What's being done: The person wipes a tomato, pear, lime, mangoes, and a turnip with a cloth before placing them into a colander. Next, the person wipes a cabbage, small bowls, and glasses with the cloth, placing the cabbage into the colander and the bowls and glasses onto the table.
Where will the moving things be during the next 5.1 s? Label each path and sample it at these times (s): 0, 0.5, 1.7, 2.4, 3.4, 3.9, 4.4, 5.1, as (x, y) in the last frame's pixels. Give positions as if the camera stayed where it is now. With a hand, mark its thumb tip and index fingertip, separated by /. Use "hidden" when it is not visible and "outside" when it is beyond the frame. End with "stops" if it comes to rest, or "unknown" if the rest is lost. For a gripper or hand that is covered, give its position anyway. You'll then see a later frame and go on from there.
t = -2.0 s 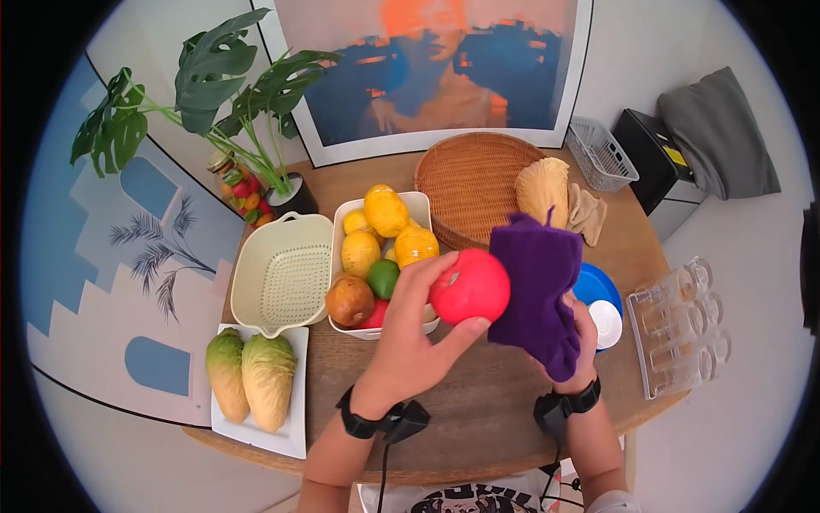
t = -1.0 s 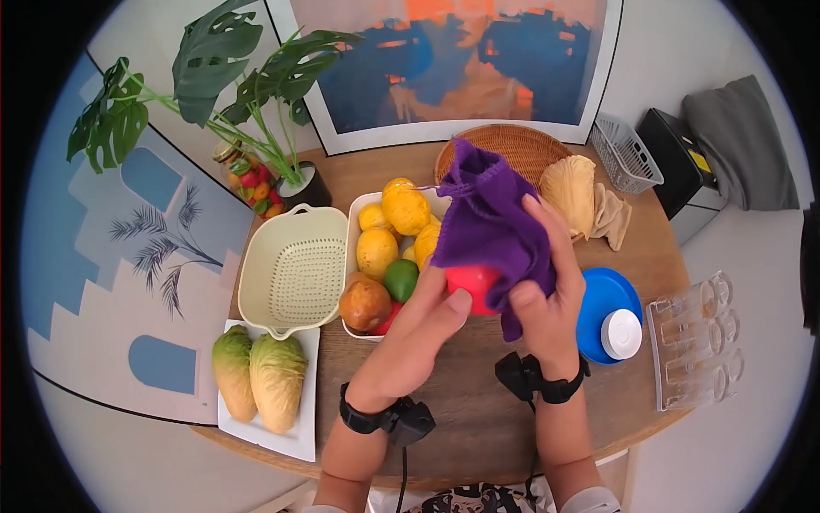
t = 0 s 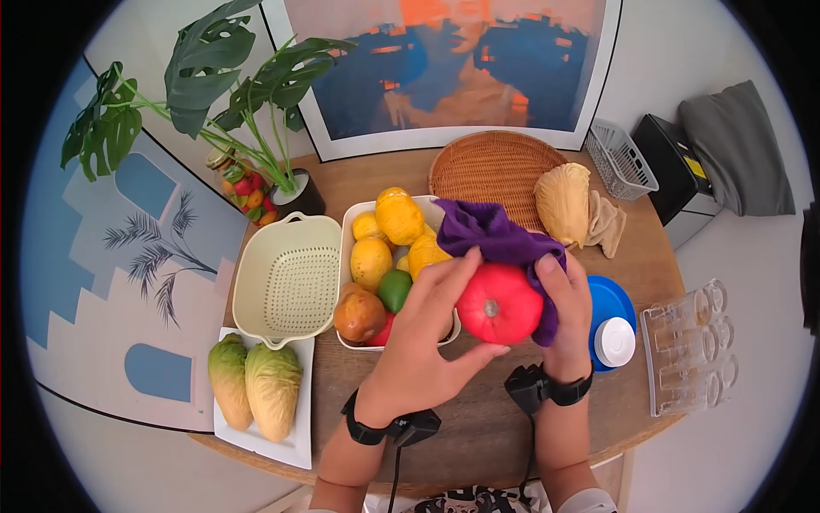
red tomato: (498, 304) (473, 283) (484, 285) (499, 305) (495, 314) (470, 275) (448, 276) (480, 306)
purple cloth: (502, 246) (495, 241) (502, 240) (514, 251) (491, 263) (494, 233) (481, 244) (494, 250)
left hand: (500, 348)/(475, 249) (475, 331)/(468, 255) (487, 321)/(456, 245) (497, 346)/(484, 265) (490, 342)/(483, 277) (471, 302)/(427, 231) (457, 299)/(417, 263) (494, 334)/(453, 260)
right hand: (536, 258)/(511, 238) (474, 293)/(497, 232) (539, 251)/(505, 233) (543, 248)/(527, 247) (523, 259)/(499, 263) (520, 306)/(511, 219) (443, 329)/(501, 221) (549, 284)/(507, 232)

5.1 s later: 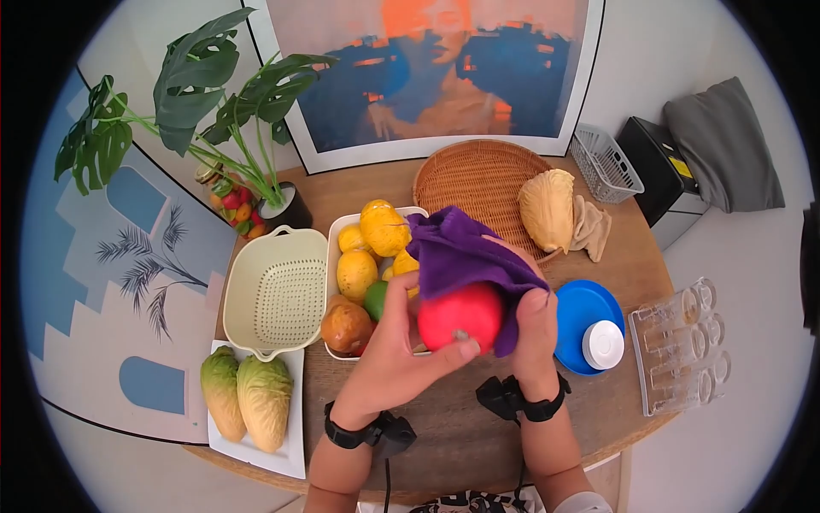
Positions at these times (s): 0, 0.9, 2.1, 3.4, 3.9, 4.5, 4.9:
red tomato: (460, 315) (415, 280) (441, 291) (447, 300) (434, 288) (476, 300) (452, 281)
purple cloth: (471, 260) (451, 264) (471, 265) (481, 266) (469, 264) (513, 259) (483, 264)
left hand: (475, 342)/(434, 270) (422, 302)/(381, 240) (454, 335)/(424, 250) (462, 335)/(429, 253) (441, 307)/(419, 254) (475, 333)/(449, 272) (453, 319)/(418, 253)
right hand: (526, 292)/(486, 242) (444, 337)/(462, 234) (462, 299)/(467, 253) (479, 278)/(476, 259) (471, 290)/(468, 254) (520, 276)/(518, 249) (463, 302)/(480, 243)

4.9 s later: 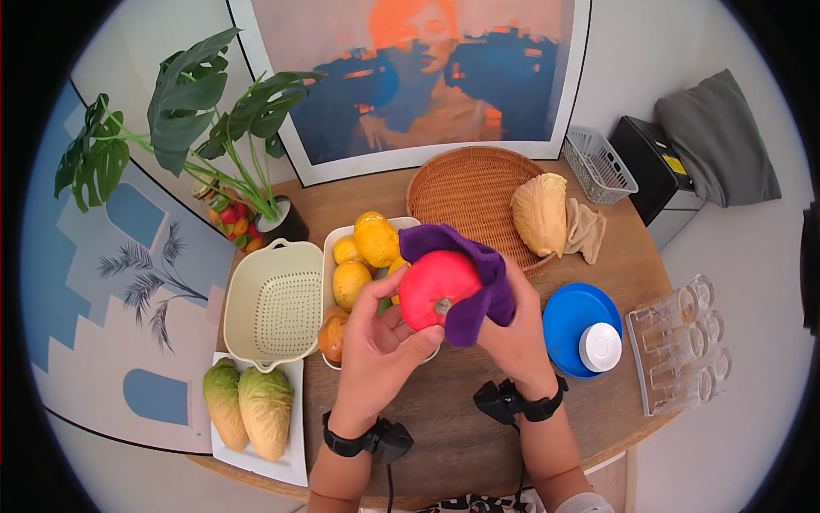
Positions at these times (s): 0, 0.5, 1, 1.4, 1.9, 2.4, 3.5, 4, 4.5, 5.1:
red tomato: (439, 291) (457, 298) (441, 304) (437, 296) (469, 310) (427, 293) (462, 328) (444, 321) (441, 297) (450, 309)
purple cloth: (470, 273) (494, 263) (470, 272) (475, 274) (494, 262) (454, 270) (486, 279) (464, 286) (461, 273) (485, 276)
left hand: (441, 329)/(406, 265) (466, 344)/(428, 265) (458, 346)/(414, 268) (432, 326)/(413, 266) (469, 356)/(437, 268) (429, 326)/(394, 262) (468, 371)/(441, 279) (451, 366)/(447, 289) (453, 340)/(413, 267) (453, 346)/(426, 273)
right hand: (452, 311)/(468, 253) (505, 281)/(497, 255) (462, 311)/(469, 259) (466, 308)/(472, 253) (517, 276)/(507, 251) (432, 317)/(459, 250) (500, 283)/(487, 277) (467, 303)/(465, 269) (452, 322)/(466, 254) (501, 271)/(480, 263)

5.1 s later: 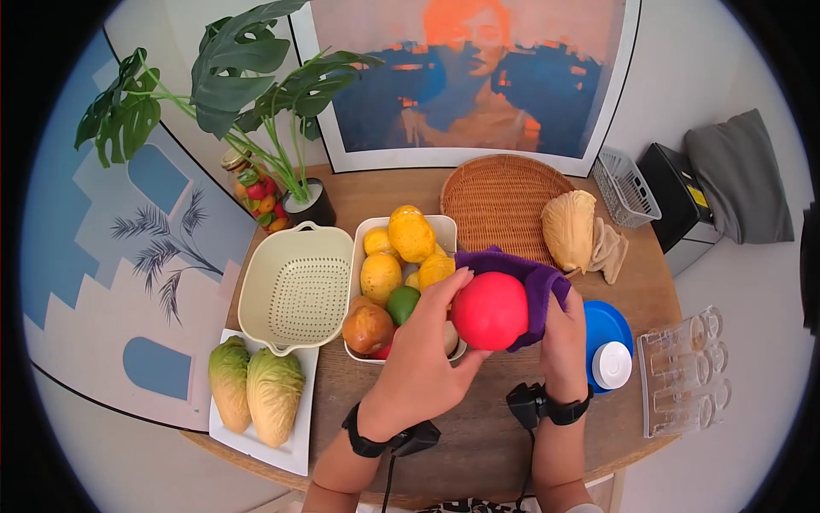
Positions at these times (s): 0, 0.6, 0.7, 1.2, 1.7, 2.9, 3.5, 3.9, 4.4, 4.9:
red tomato: (489, 310) (477, 319) (484, 328) (475, 307) (491, 293) (485, 303) (485, 306) (495, 320) (483, 315) (471, 310)
purple cloth: (524, 282) (503, 292) (507, 292) (499, 289) (514, 276) (512, 292) (509, 285) (524, 284) (513, 295) (500, 293)
left hand: (489, 347)/(474, 272) (457, 348)/(490, 289) (461, 354)/(492, 293) (465, 346)/(461, 270) (489, 332)/(459, 265) (481, 324)/(457, 252) (481, 345)/(475, 268) (493, 358)/(493, 282) (480, 339)/(465, 276) (473, 331)/(472, 272)
right hand: (540, 279)/(521, 270) (506, 299)/(501, 278) (511, 297)/(503, 279) (484, 333)/(500, 266) (504, 309)/(515, 254) (497, 321)/(503, 270) (496, 323)/(509, 268) (521, 313)/(522, 272) (500, 338)/(505, 283) (487, 332)/(494, 273)

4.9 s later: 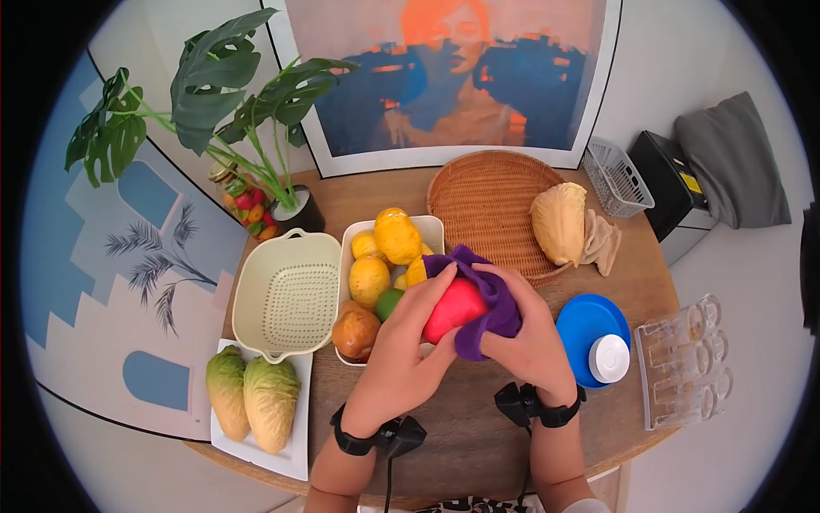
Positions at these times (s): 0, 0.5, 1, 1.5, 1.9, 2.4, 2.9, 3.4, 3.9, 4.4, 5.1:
red tomato: (455, 312) (467, 320) (478, 324) (465, 309) (473, 315) (471, 319) (462, 314) (464, 306) (461, 296) (462, 320) (473, 314)
purple cloth: (484, 292) (494, 294) (512, 292) (514, 283) (497, 285) (503, 300) (497, 290) (513, 280) (513, 278) (504, 288) (518, 280)
left hand: (458, 333)/(455, 273) (457, 353)/(467, 283) (466, 350)/(468, 280) (460, 339)/(440, 269) (471, 355)/(470, 281) (464, 355)/(458, 295) (474, 341)/(462, 274) (469, 332)/(433, 263) (472, 330)/(443, 257) (466, 343)/(443, 273) (476, 345)/(452, 278)
right hand: (473, 333)/(478, 273) (492, 331)/(496, 271) (511, 323)/(503, 279) (509, 310)/(507, 272) (496, 327)/(494, 273) (491, 355)/(487, 282) (483, 332)/(486, 268) (504, 308)/(508, 270) (504, 303)/(507, 268) (499, 322)/(494, 275) (511, 314)/(514, 267)

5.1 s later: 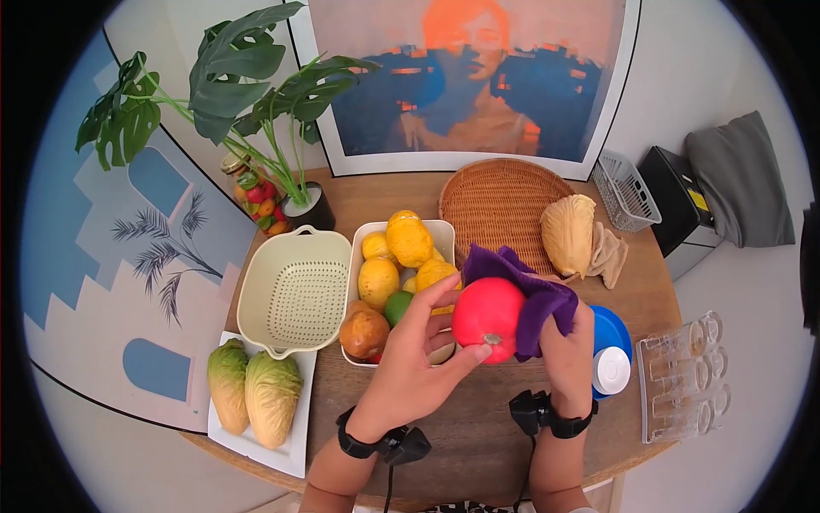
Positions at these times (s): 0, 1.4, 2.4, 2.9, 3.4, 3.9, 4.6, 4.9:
red tomato: (491, 319) (295, 273) stops
purple cloth: (529, 289) (505, 299) (508, 290) (522, 286) (521, 287) (513, 297) (525, 289) (504, 291)
brown pear: (364, 331) (364, 321) (487, 313) (485, 318) (488, 323) (487, 317) (489, 318) (483, 320)
left hand: (486, 350)/(465, 283) (366, 341)/(353, 292) (490, 359)/(466, 273) (494, 368)/(480, 278) (493, 368)/(501, 300) (491, 363)/(479, 282) stops
right hand: (521, 322)/(525, 276) (510, 307)/(516, 288) (504, 319)/(502, 272) (526, 304)/(516, 273) (525, 299)/(519, 278) (494, 350)/(504, 275) (517, 326)/(524, 271) (497, 327)/(501, 282)

